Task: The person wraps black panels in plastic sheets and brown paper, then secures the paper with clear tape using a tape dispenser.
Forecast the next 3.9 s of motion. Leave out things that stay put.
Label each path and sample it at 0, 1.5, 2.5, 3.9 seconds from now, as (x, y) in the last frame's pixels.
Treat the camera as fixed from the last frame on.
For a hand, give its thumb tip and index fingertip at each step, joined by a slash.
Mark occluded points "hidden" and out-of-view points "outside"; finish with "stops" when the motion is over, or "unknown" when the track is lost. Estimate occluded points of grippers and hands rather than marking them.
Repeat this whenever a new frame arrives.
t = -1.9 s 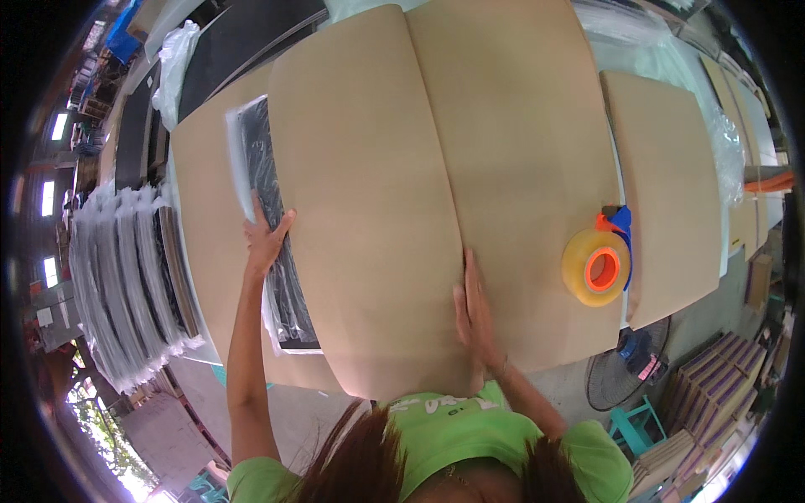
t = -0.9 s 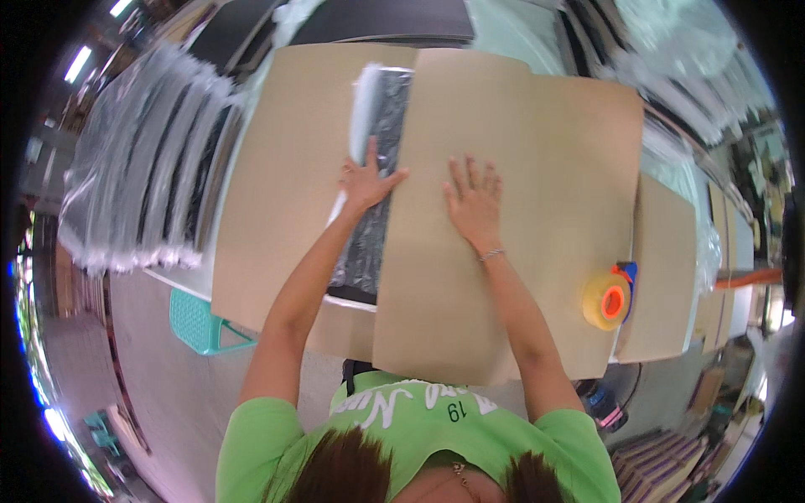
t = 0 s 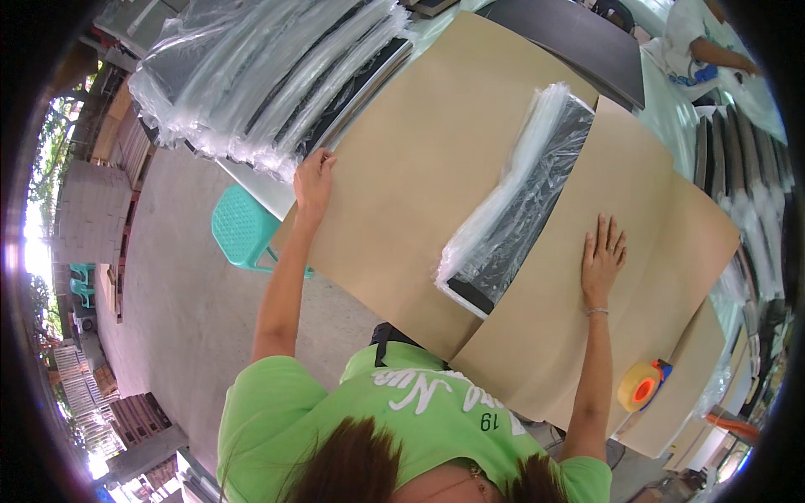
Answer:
brown wrapping paper sheet: (528, 270) (534, 280) (544, 233) (551, 220)
left hand: (332, 160)/(328, 153) (476, 100)/(464, 101) (607, 244)/(586, 250) (608, 246)/(591, 249)

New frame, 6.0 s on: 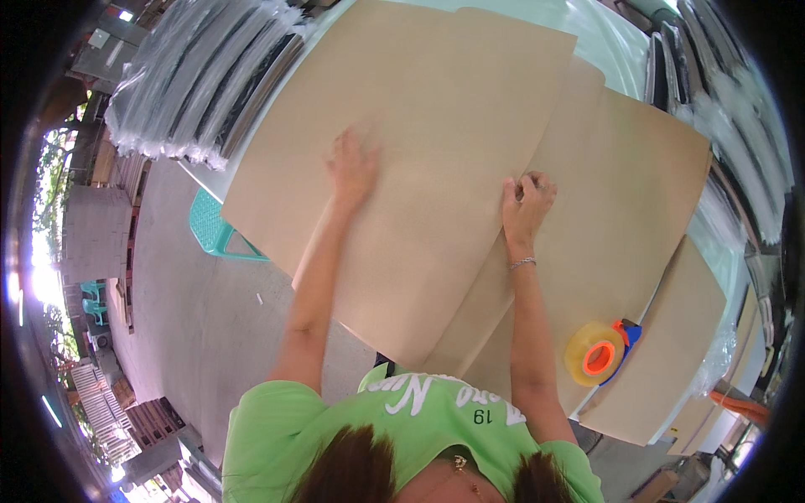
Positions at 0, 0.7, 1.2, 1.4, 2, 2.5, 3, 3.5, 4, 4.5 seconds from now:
brown wrapping paper sheet: (434, 195) (450, 164) (449, 171) (449, 170) (468, 162) (442, 173) (450, 174) (452, 184) (471, 183) (470, 193)
left hand: (372, 149)/(353, 130) (416, 82)/(416, 73) (417, 105)/(421, 91) (394, 153)/(391, 132) (454, 62)/(439, 53) (352, 223)/(351, 198) (466, 181)/(482, 138) (475, 189)/(519, 150) (476, 186)/(526, 146) (458, 177)/(505, 138)
right hand: (508, 182)/(514, 193) (516, 190)/(524, 202) (521, 190)/(531, 203) (522, 187)/(532, 200) (531, 189)/(539, 201) (530, 188)/(540, 198) (520, 185)/(531, 192) (514, 186)/(538, 166) (578, 126)/(596, 114) (480, 318)/(505, 297)

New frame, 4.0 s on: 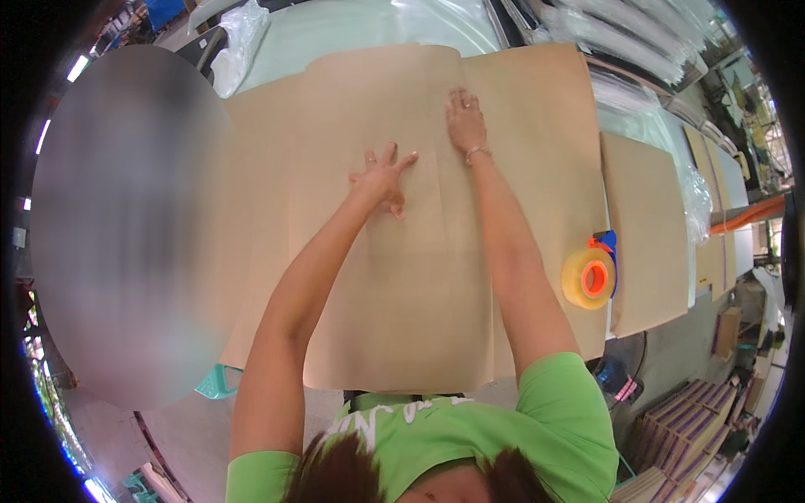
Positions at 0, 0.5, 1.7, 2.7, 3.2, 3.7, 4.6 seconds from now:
blue and orange tape dispenser with clear tape: (592, 275) (592, 275) (556, 244) (422, 184) (417, 177) (436, 141) (451, 268)
left hand: (395, 214)/(415, 155) (377, 216)/(394, 158) (395, 213)/(411, 155) (440, 124)/(441, 139) (442, 123)/(441, 126) (438, 95)/(438, 88) (422, 108)/(431, 98)
right hand: (447, 108)/(456, 88) (470, 315)/(478, 285) (571, 255)/(581, 237) (428, 187)/(434, 156) (415, 168)/(430, 146) (420, 110)/(434, 104) (438, 245)/(453, 237)

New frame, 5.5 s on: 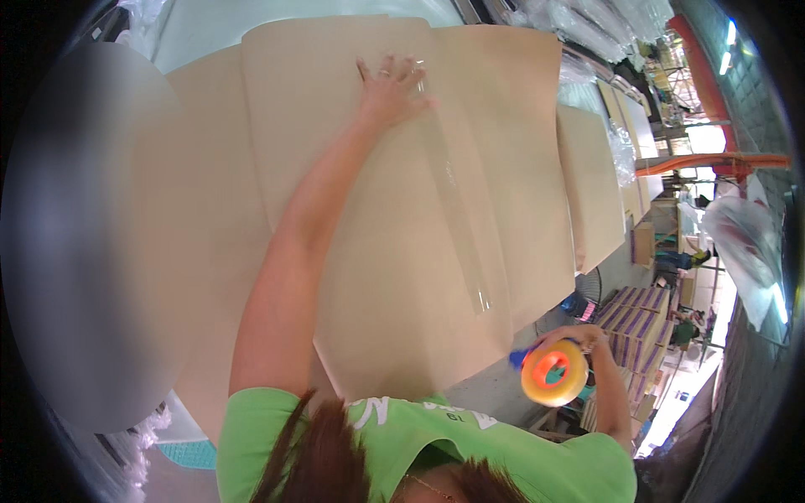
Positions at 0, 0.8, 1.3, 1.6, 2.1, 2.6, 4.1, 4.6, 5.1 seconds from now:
brown wrapping paper sheet: (371, 189) (349, 200) (384, 223) (380, 231) (382, 214) (377, 219) (381, 237) (389, 243) (374, 244)
blue and orange tape dispenser with clear tape: (552, 370) (539, 219) (550, 221) stops
left hand: (433, 105)/(424, 71) (433, 65)/(406, 40) (496, 334)/(492, 305) (332, 393)/(337, 357) (324, 399)/(332, 360) (333, 378)/(337, 342) (373, 394)/(366, 354) (370, 400)/(368, 366) (378, 393)/(375, 361)
right hand: (543, 348)/(529, 347) (565, 216)/(558, 204) (534, 245)/(534, 232) (508, 281)/(493, 273) unknown

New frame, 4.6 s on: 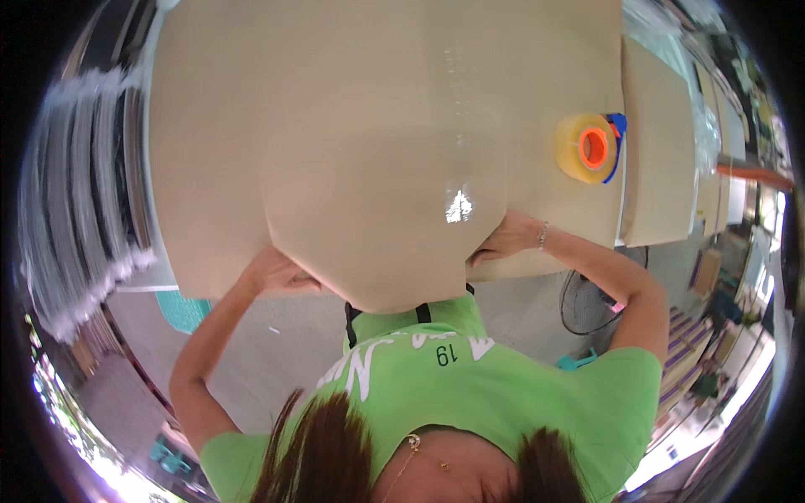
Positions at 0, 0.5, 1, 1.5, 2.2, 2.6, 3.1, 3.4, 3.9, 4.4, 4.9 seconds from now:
brown wrapping paper sheet: (384, 126) (368, 123) (364, 117) (373, 113) (373, 131) (387, 133) (376, 145) (365, 139) (361, 125) (350, 128) (351, 117)
left hand: (324, 291)/(334, 254) (336, 286)/(342, 250) (328, 313)/(327, 296) (269, 211)/(289, 207) (342, 287)/(357, 289) (310, 97)/(304, 73) (398, 173)/(399, 127) (400, 232)/(402, 175) (402, 225)/(404, 178) (319, 226)/(309, 188) (302, 227)/(291, 187)
right hand: (473, 264)/(457, 245) (444, 282)/(421, 252) (422, 328)/(409, 323) (496, 174)/(477, 196) (466, 263)/(471, 277) (464, 55)/(462, 31) (416, 150)/(408, 103) (438, 220)/(428, 166) (432, 224)/(429, 178) (413, 215)/(410, 166) (416, 216)/(410, 169)

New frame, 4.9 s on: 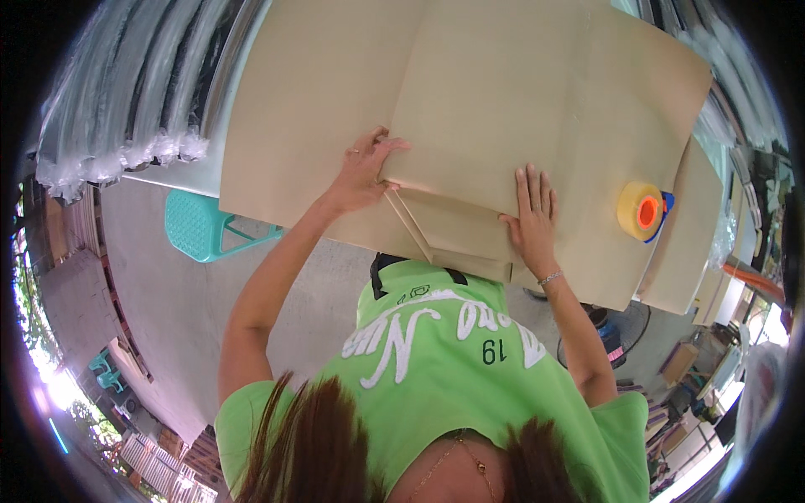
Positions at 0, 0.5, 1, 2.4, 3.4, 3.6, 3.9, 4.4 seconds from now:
brown wrapping paper sheet: (493, 107) (491, 102) (494, 108) (510, 106) (522, 112) (519, 111) (509, 111) (510, 107)
left hand: (394, 185)/(402, 142) (387, 186)/(373, 189) (406, 237)/(423, 202) (432, 178)/(429, 171) (466, 166)/(455, 161) (461, 162)/(454, 146) (389, 191)/(417, 169) (389, 187)/(418, 172)
right hand: (505, 214)/(521, 172) (510, 217)/(523, 172) (510, 216)/(522, 172) (538, 211)/(544, 208) (552, 215)/(557, 209) (547, 199)/(557, 197) stops

